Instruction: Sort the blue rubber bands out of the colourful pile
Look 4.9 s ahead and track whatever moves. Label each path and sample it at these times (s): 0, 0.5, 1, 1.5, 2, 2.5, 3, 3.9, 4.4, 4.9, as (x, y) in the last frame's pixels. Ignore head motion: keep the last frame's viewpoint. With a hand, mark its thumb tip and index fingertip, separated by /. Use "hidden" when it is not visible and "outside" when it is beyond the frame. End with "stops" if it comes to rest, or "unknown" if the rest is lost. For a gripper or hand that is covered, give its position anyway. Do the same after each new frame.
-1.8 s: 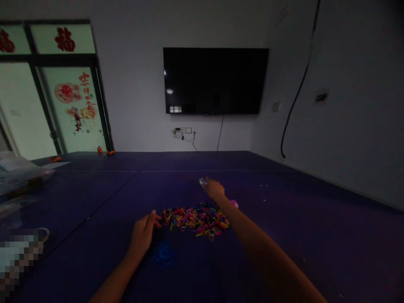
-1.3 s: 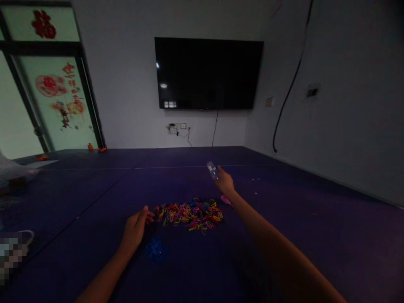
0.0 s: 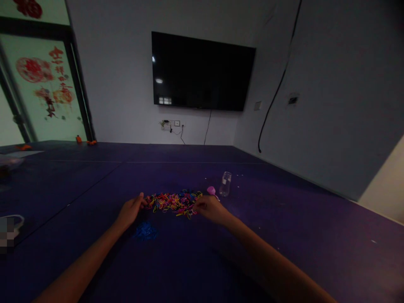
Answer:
left hand: (144, 193)/(147, 206) (154, 181)/(160, 192) (155, 191)/(159, 197) (155, 192)/(159, 196) (156, 192)/(161, 199) (157, 194)/(162, 200) (155, 193)/(159, 196) stops
right hand: (196, 208)/(195, 212) (192, 199)/(185, 198) (177, 205)/(171, 203) (195, 197)/(192, 198) (190, 198)/(188, 199) (189, 198)/(186, 199) (189, 196)/(188, 198) (185, 198)/(183, 194) (183, 200)/(181, 197) (187, 195)/(185, 196)

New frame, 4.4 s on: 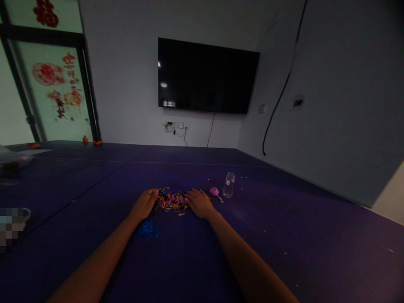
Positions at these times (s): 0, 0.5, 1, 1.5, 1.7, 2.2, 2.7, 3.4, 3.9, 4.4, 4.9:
blue rubber band: hidden hidden hidden hidden hidden hidden hidden hidden hidden (164, 198) (152, 215)
left hand: (158, 191)/(161, 197) (156, 190)/(160, 197) (156, 190)/(160, 197) (156, 190)/(160, 197) (156, 190)/(160, 198) (156, 190)/(160, 199) (151, 186)/(157, 196) (151, 186)/(157, 196) (151, 186)/(157, 197) (167, 199)/(165, 205) (153, 214)/(147, 217)
right hand: (186, 201)/(184, 197) (189, 195)/(187, 197) (198, 190)/(197, 195) (190, 198)/(188, 202) (192, 195)/(193, 200) (191, 195)/(188, 194) (193, 192)/(189, 185) (185, 201)/(183, 196) (188, 198)/(186, 200) (171, 211)/(165, 203) (176, 206)/(171, 201)

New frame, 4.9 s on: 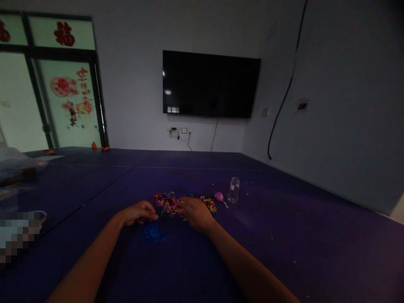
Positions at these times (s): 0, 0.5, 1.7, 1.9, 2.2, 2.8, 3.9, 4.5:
left hand: (159, 218)/(153, 221) (155, 189)/(159, 203) (160, 195)/(167, 203) (161, 196)/(164, 202) (160, 195)/(164, 204) (163, 197)/(167, 202) (164, 205)/(167, 201) (161, 205)/(163, 207)
right hand: (181, 211)/(176, 206) (201, 193)/(198, 199) (190, 201)/(188, 204) (195, 196)/(192, 201) (195, 198)/(191, 205) (193, 197)/(191, 202) (191, 199)/(189, 200) (190, 199)/(189, 201)

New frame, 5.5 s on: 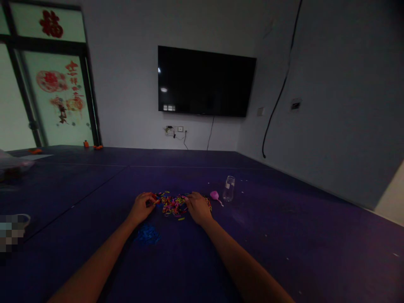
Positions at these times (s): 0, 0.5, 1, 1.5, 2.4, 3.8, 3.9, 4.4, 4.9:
pile of colourful rubber bands: (174, 205) (174, 204) (175, 205) (174, 204) (174, 204) (174, 204) (173, 204) (179, 202) (184, 202)
left hand: (154, 205)/(156, 204) (157, 206)/(160, 206) (156, 202)/(156, 205) (151, 199)/(151, 211) (151, 195)/(150, 206) (153, 195)/(152, 206) (157, 196)/(157, 203) (166, 198)/(168, 202) (165, 198)/(167, 202)
right hand: (185, 198)/(184, 201) (185, 199)/(184, 202) (185, 199)/(184, 201) (186, 198)/(184, 201) (184, 200)/(183, 208) (188, 196)/(184, 195) (183, 200)/(180, 195) (167, 216)/(165, 204) (172, 211)/(167, 200)

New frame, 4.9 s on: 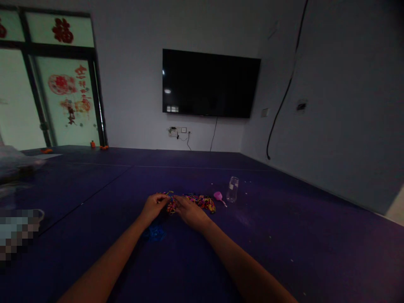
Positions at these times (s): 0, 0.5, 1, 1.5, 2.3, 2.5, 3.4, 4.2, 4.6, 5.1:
pile of colourful rubber bands: (187, 202) (179, 204) (179, 203) (181, 203) (177, 202) stops
blue rubber band: (172, 199) (157, 213) (165, 214) hidden hidden hidden hidden hidden hidden hidden
left hand: (169, 198)/(171, 201) (160, 213)/(156, 219) (167, 213)/(163, 220) (161, 196)/(163, 200) (163, 203)/(166, 199) (162, 203)/(165, 202) (162, 202)/(164, 202) (152, 193)/(157, 192) (160, 199)/(163, 198) (161, 202)/(164, 203)
right hand: (176, 210)/(171, 200) (201, 192)/(199, 198) (201, 192)/(200, 200) (201, 192)/(199, 199) (177, 210)/(173, 202) stops

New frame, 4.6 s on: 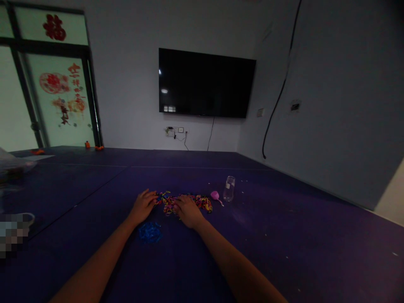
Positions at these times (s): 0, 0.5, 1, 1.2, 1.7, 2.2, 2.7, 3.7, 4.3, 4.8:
left hand: (156, 200)/(160, 199) (158, 202)/(161, 204) (158, 203)/(162, 202) (157, 201)/(161, 199) (158, 204)/(163, 202) (159, 205)/(164, 200) (151, 196)/(156, 195) (146, 191)/(147, 203) (157, 198)/(161, 200) (158, 198)/(161, 200)
right hand: (174, 208)/(172, 204) (174, 208)/(172, 203) (174, 207)/(171, 204) (174, 206)/(171, 204) (174, 208)/(171, 205) (174, 207)/(171, 205) (174, 207)/(172, 205) (175, 205)/(173, 205) (171, 213)/(167, 212) (188, 200)/(189, 203)

